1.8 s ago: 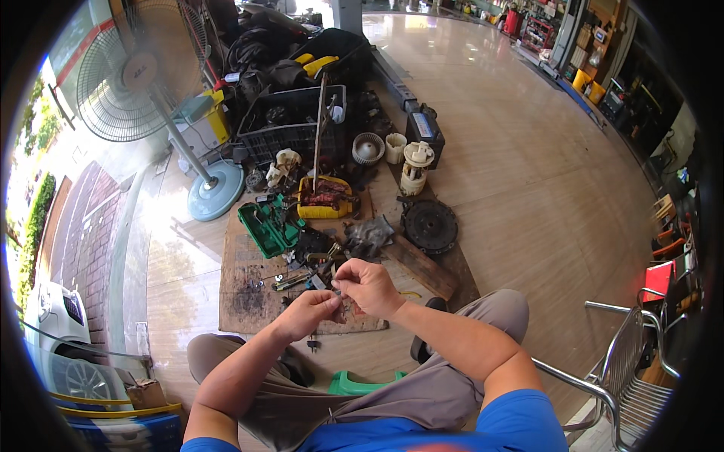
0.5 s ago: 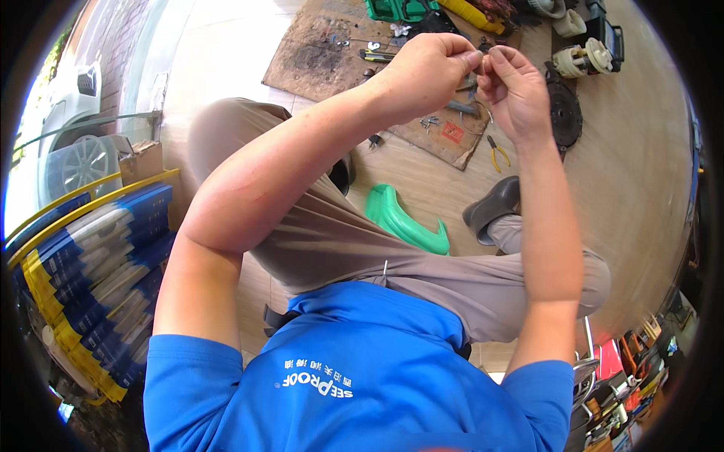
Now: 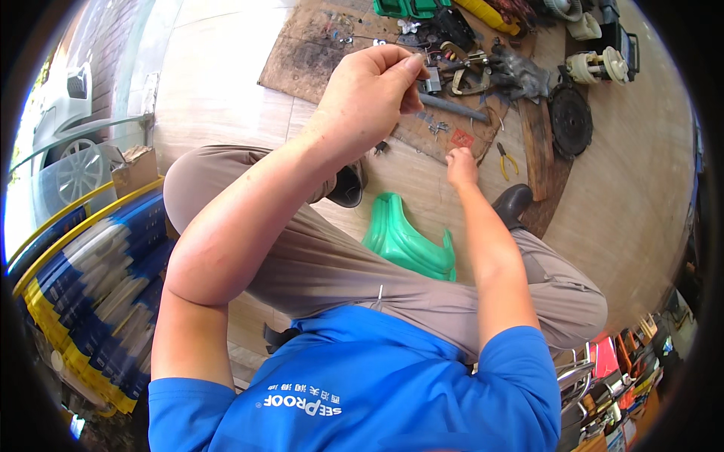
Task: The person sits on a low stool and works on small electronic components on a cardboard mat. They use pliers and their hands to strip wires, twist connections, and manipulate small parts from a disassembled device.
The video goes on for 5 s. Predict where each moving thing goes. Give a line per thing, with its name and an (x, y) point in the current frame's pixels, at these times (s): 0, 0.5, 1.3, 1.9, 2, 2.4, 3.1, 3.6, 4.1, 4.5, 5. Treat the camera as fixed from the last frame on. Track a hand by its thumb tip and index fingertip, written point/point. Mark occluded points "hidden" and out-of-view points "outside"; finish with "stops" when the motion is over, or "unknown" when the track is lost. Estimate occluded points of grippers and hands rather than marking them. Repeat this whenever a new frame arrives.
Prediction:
small bunch of thin wires: (424, 60) (449, 72) (422, 27) outside (404, 10) (429, 54) (431, 59) (420, 59) (381, 44) (408, 10) (423, 42)
left hand: (419, 58)/(428, 80) (441, 72)/(447, 90) (413, 20)/(429, 41) outside/(417, 17) (402, 11)/(419, 31) (425, 50)/(431, 69) (419, 40)/(434, 56) (415, 43)/(429, 60) (369, 15)/(384, 32) outside/(410, 30) (419, 36)/(429, 58)
right hand: (450, 157)/(452, 155) (478, 107)/(475, 99) (416, 120)/(410, 114) (481, 136)/(481, 139) (473, 151)/(476, 152) (458, 145)/(461, 143) (438, 97)/(439, 87) (413, 98)/(420, 87) (395, 106)/(393, 86) (502, 130)/(501, 130) (469, 155)/(471, 159)

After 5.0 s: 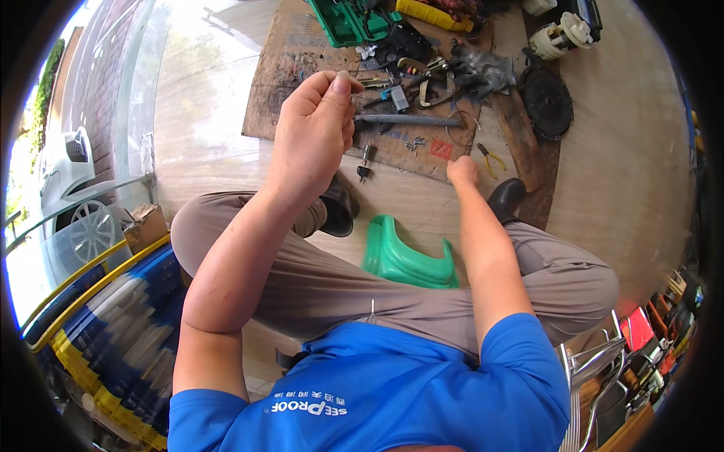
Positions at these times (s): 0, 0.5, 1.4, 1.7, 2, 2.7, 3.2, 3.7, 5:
small bunch of thin wires: (350, 78) (357, 79) (333, 90) (309, 67) (330, 73) (362, 91) (353, 84) (356, 79) (382, 97)
left hand: (344, 74)/(360, 91) (349, 74)/(365, 85) (319, 76)/(342, 86) (307, 67)/(330, 76) (328, 72)/(345, 87) (357, 88)/(369, 104) (348, 79)/(365, 94) (352, 76)/(367, 92) (376, 104)/(375, 100)
right hand: (454, 162)/(458, 165) (428, 116)/(428, 119) (329, 129)/(322, 114) (402, 105)/(399, 107) (441, 141)/(445, 138) (443, 133)/(446, 134) (437, 153)/(438, 151) (432, 151)/(433, 153) (398, 93)/(393, 93)

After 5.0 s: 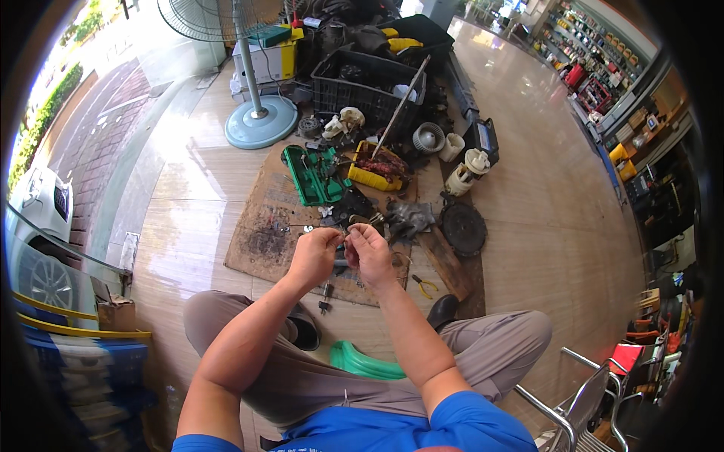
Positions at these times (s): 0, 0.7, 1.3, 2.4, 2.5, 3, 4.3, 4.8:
left hand: (341, 237)/(340, 236) (340, 245)/(339, 261) (339, 246)/(338, 250) (343, 248)/(346, 256) (343, 247)/(346, 255) (341, 233)/(342, 238) (337, 233)/(341, 238) (344, 242)/(348, 249)
right hand: (353, 231)/(350, 232) (342, 243)/(343, 242) (343, 239)/(341, 240) (346, 241)/(350, 242) (346, 241)/(349, 242) (391, 226)/(386, 224) (368, 241)/(365, 241) (346, 237)/(344, 236)

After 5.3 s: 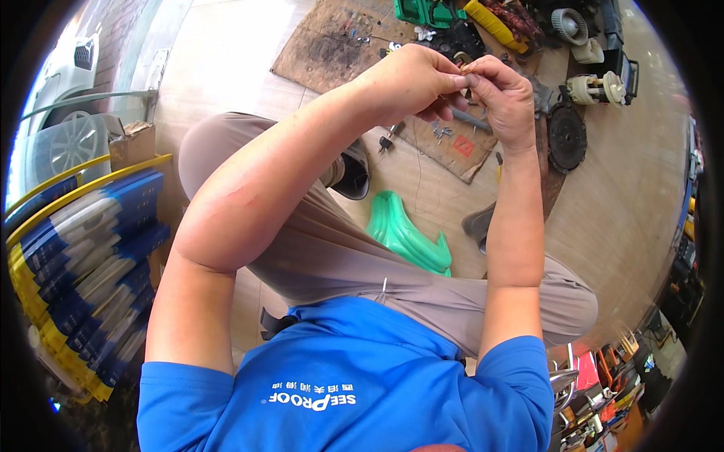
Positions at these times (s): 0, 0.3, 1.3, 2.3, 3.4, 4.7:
small bunch of thin wires: (466, 75) (460, 74) (468, 46) (572, 93) (550, 75) (553, 89)
left hand: (466, 81)/(466, 91) (455, 81)/(453, 93) (466, 53)/(467, 65) (571, 87)/(580, 105) (544, 54)/(548, 63) (547, 81)/(548, 93)
right hand: (468, 77)/(465, 70) (461, 91)/(456, 89) (468, 124)/(465, 124) (566, 109)/(560, 104) (539, 93)/(532, 90) (567, 98)/(566, 95)

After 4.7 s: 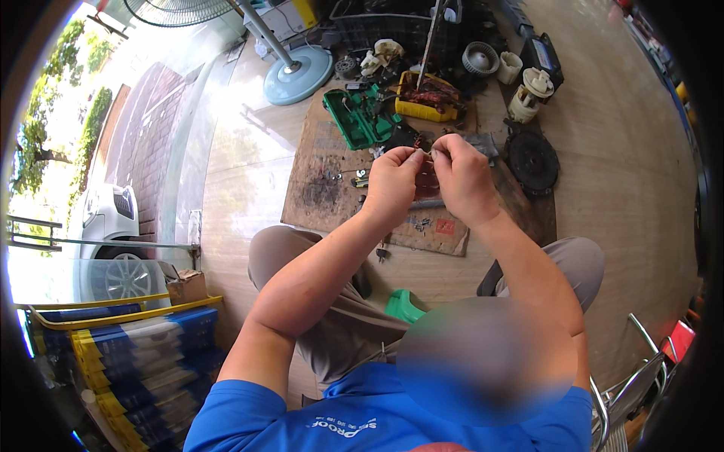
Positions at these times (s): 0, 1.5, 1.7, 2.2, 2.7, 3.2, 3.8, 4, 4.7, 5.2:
small bunch of thin wires: (427, 153) (409, 140) (416, 139) (425, 139) (408, 130) (403, 140) (426, 151) (442, 159) (444, 159) (441, 178)
left hand: (420, 151)/(429, 157) (402, 131)/(413, 135) (408, 128)/(419, 136) (420, 126)/(432, 135) (397, 113)/(411, 118) (381, 106)/(394, 109) (418, 126)/(429, 136) (441, 151)/(445, 164) (444, 162)/(447, 175) (442, 179)/(440, 186)
right hand: (438, 151)/(438, 148) (415, 151)/(414, 144) (418, 148)/(415, 143) (427, 153)/(418, 160) (417, 162)/(416, 171) (414, 167)/(413, 176) (439, 173)/(441, 168) (448, 173)/(451, 170) (454, 174)/(447, 140) (450, 188)/(451, 177)

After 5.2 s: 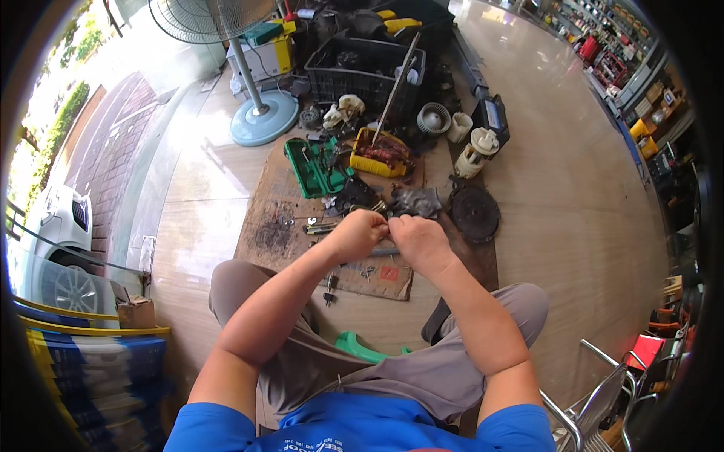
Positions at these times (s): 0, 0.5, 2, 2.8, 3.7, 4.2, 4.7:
small bunch of thin wires: (388, 226) (393, 240) (387, 207) (360, 180) (363, 183) (360, 180) (374, 169)
left hand: (389, 226)/(386, 232) (396, 245)/(395, 241) (374, 213)/(371, 209) (342, 165)/(365, 175) (349, 168)/(370, 165) (345, 164)/(361, 174) (365, 163)/(372, 153)
right hand: (396, 234)/(397, 225) (397, 247)/(403, 249) (415, 211)/(414, 231) (377, 199)/(379, 208) (378, 209)/(380, 207) (374, 210)/(380, 210) (386, 204)/(385, 203)

